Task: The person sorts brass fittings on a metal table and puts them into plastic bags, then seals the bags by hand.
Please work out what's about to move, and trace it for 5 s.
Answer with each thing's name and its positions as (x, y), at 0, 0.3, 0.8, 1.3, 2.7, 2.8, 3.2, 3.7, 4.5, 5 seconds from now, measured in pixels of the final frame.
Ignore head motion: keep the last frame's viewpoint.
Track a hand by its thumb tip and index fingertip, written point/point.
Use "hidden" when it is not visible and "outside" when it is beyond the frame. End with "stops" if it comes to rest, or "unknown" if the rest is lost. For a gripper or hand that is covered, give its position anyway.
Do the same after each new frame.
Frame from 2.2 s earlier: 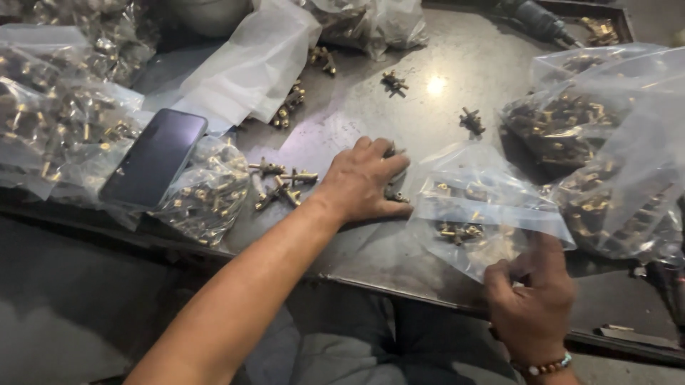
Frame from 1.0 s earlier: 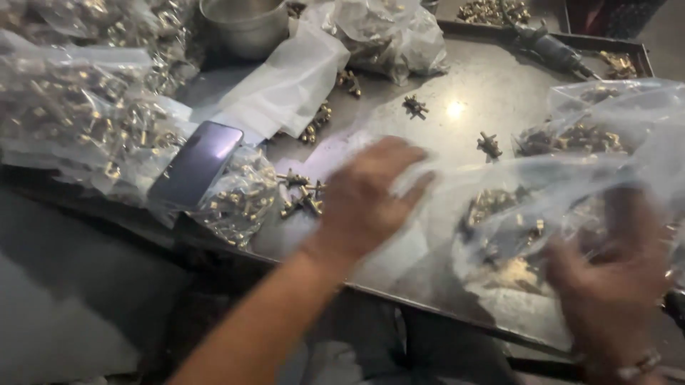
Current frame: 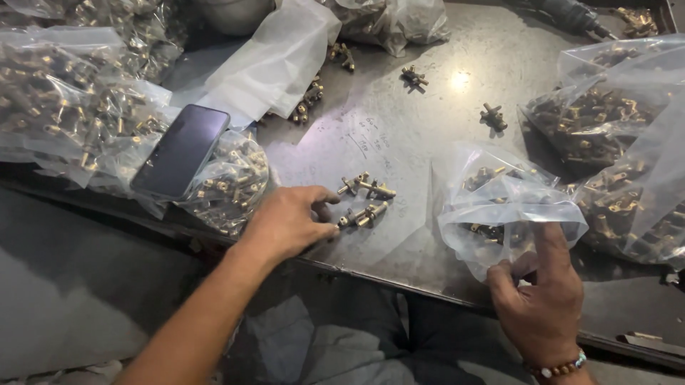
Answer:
clear plastic bag of brass fittings with folded rim: (501, 209) (500, 206) (505, 203) (499, 203) (552, 234) (556, 237) (541, 207) (570, 206) (506, 198) (495, 223)
empty whitish plastic bag: (268, 64) (268, 64) (268, 64) (268, 64) (268, 64) (268, 64) (268, 64) (268, 64) (268, 64) (235, 45)
bunch of brass fittings: (362, 201) (365, 202) (363, 200) (361, 199) (561, 146) (576, 155) (517, 196) (534, 215) hidden hidden
small cluster of brass fittings: (492, 119) (492, 119) (479, 113) (333, 164) (566, 149) (584, 158) (528, 200) hidden hidden hidden
left hand: (330, 233)/(333, 197) (363, 184)/(367, 162) (471, 125)/(482, 123) (342, 173)/(344, 159) (586, 168)/(567, 140) (590, 169)/(568, 130) (480, 220)/(505, 188) (534, 206)/(568, 189) (365, 112)/(365, 87) (259, 69)/(251, 63)
right hand: (499, 265)/(539, 211) (500, 263)/(536, 211) (503, 261)/(543, 215) (498, 262)/(541, 202) (509, 230)/(534, 176) (523, 227)/(544, 181) (552, 220)/(550, 159) (580, 211)/(599, 119) (518, 269)/(547, 225) (519, 314)/(544, 280)

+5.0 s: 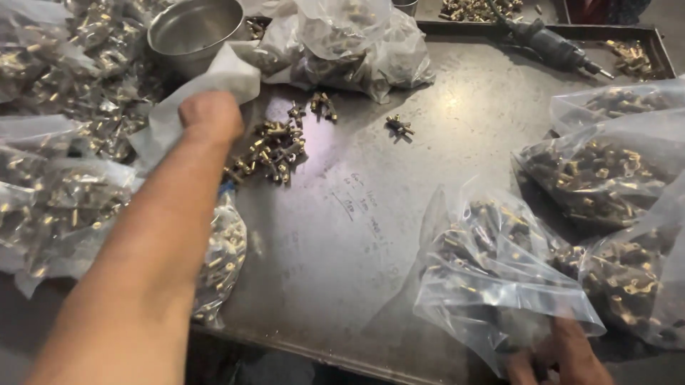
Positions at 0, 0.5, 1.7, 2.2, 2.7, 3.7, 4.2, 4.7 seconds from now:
clear plastic bag of brass fittings with folded rim: (495, 267) (493, 258) (489, 260) (491, 257) (492, 263) (487, 255) (489, 256) (496, 270)
empty whitish plastic bag: (203, 96) (210, 118) stops
pile of brass fittings: (270, 152) (306, 156) (368, 274) stops
handful of brass fittings: hidden hidden (318, 298) (321, 306) (335, 306) (335, 299) (343, 303) (361, 297)
left hand: (232, 117)/(223, 110) (348, 138)/(335, 125) (318, 272)/(315, 238) (282, 308)/(279, 271) (328, 264)/(345, 243) (328, 318)/(318, 269) (363, 351)/(358, 252) (375, 326)/(370, 271)
right hand: (529, 371)/(553, 335) (516, 367)/(541, 319) (510, 335)/(539, 278) (517, 338)/(535, 284) (516, 341)/(539, 274) (512, 331)/(533, 270) (516, 331)/(532, 270) (514, 341)/(536, 283)

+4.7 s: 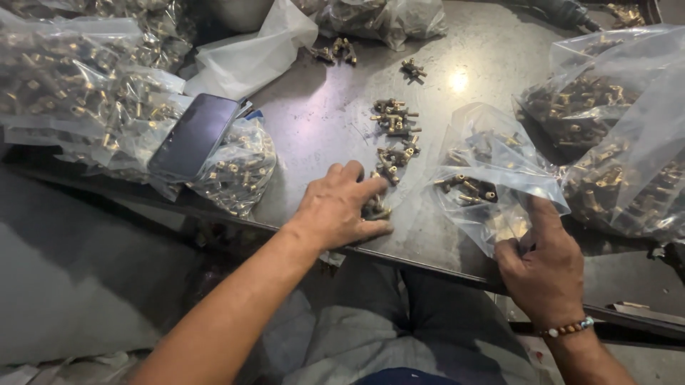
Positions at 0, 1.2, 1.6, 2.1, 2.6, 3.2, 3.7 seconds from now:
clear plastic bag of brass fittings with folded rim: (492, 176) (522, 161) (521, 160) (504, 182) (506, 184) (501, 185) (509, 180)
pile of brass fittings: (394, 137) (394, 137) (394, 137) (392, 143) (382, 182) (387, 186) (396, 178)
handful of brass fittings: (374, 207) (551, 123) (496, 164) hidden hidden hidden hidden
left hand: (384, 232)/(382, 187) (564, 137)/(564, 116) (468, 191)/(473, 180) (407, 142)/(399, 105) (371, 193)/(372, 146) (396, 216)/(402, 151) (414, 192)/(408, 179)
right hand: (504, 236)/(525, 184) (530, 194)/(541, 141) (553, 170)/(564, 121) (535, 225)/(559, 193) (532, 232)/(553, 196) (531, 230)/(554, 191) (534, 223)/(558, 175)

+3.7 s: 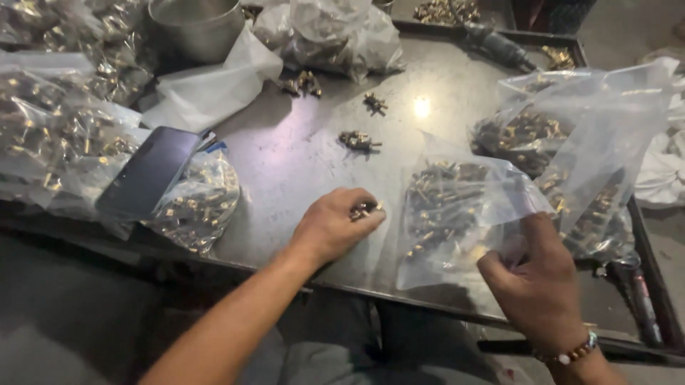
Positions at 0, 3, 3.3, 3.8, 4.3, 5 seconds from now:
clear plastic bag of brass fittings with folded rim: (466, 212) (456, 196) (452, 195) (452, 198) (462, 182) (468, 229)
small bunch of brass fittings: (359, 141) (359, 141) (359, 134) (369, 170) (474, 229) hidden
small cluster of brass fittings: (302, 84) (335, 98) (352, 111) (371, 151) (490, 220) hidden
few dark brass fittings: (375, 104) (348, 97) stops
left hand: (381, 222)/(375, 210) (329, 119)/(330, 102) (375, 139)/(358, 103) (385, 171)/(370, 161) (514, 238)/(494, 238) (421, 261)/(405, 262)
right hand: (489, 251)/(507, 207) (481, 290)/(503, 243) (476, 262)/(498, 212) (472, 258)/(500, 208) (486, 246)/(512, 179) (495, 261)/(513, 188)

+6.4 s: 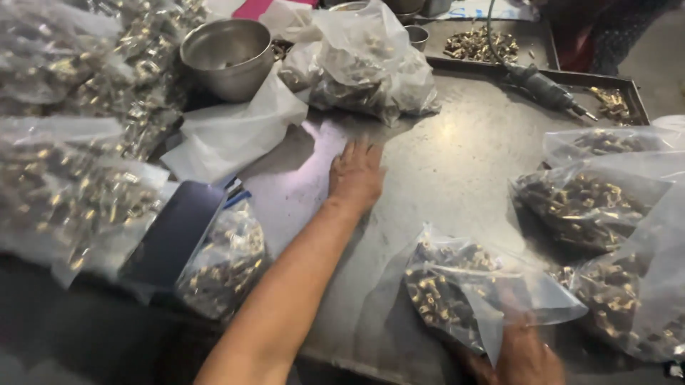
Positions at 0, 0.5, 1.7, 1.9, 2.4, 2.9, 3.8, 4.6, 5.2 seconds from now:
clear plastic bag of brass fittings with folded rim: (466, 289) (427, 216) (399, 130) stops
clear plastic bag of brass fittings: (637, 294) (637, 294) (637, 294) (637, 294) (637, 294) (637, 294) (659, 303) (620, 344) (601, 346)
few dark brass fittings: (359, 207) (344, 255) (394, 264) (396, 262) (486, 302) (574, 218) stops
left hand: (381, 169)/(379, 143) (350, 274)/(353, 260) (382, 266)/(388, 246) (383, 265)/(385, 248) (456, 297)/(457, 285) (620, 258)/(586, 206) outside/(680, 250) outside/(654, 361) (555, 324)/(542, 306)
right hand: (463, 347)/(506, 279) (427, 259)/(461, 203) (476, 372)/(480, 334) outside/(483, 345) outside/(525, 365) unknown

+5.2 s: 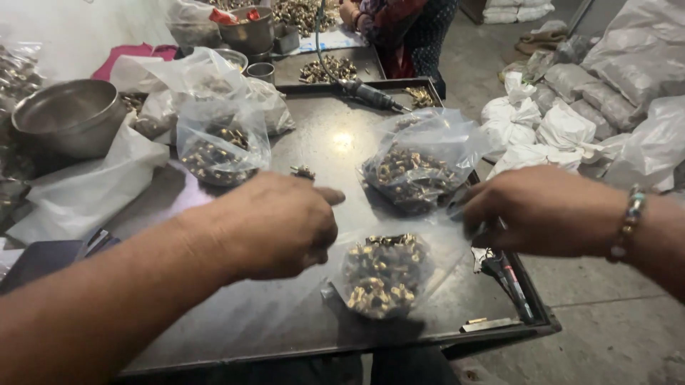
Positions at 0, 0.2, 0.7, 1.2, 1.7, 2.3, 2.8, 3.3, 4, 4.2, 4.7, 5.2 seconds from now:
clear plastic bag of brass fittings: (385, 271) (381, 273) (373, 284) (355, 275) (366, 281) (347, 280) (345, 273) (345, 296) (355, 295) (356, 304) (344, 304) (332, 308)
left hand: (316, 260)/(311, 250) (328, 279)/(316, 268) (309, 274)/(294, 263) (282, 317)/(276, 321) (273, 238)/(259, 239) (274, 277)/(264, 252) (262, 252)/(276, 250) (252, 261)/(268, 262) (277, 309)/(278, 256) (278, 303)/(280, 284) (288, 300)/(293, 284) (299, 296)/(301, 280)
right hand: (476, 246)/(471, 241) (466, 256)/(430, 236) (476, 271)/(489, 264) (469, 316)/(463, 313) (485, 237)/(487, 226) (458, 262)/(456, 207) (423, 250)/(422, 243) (437, 271)/(421, 274) (440, 289)/(435, 250) (441, 281)/(438, 263) (415, 295)/(404, 270) (351, 297)/(351, 279)

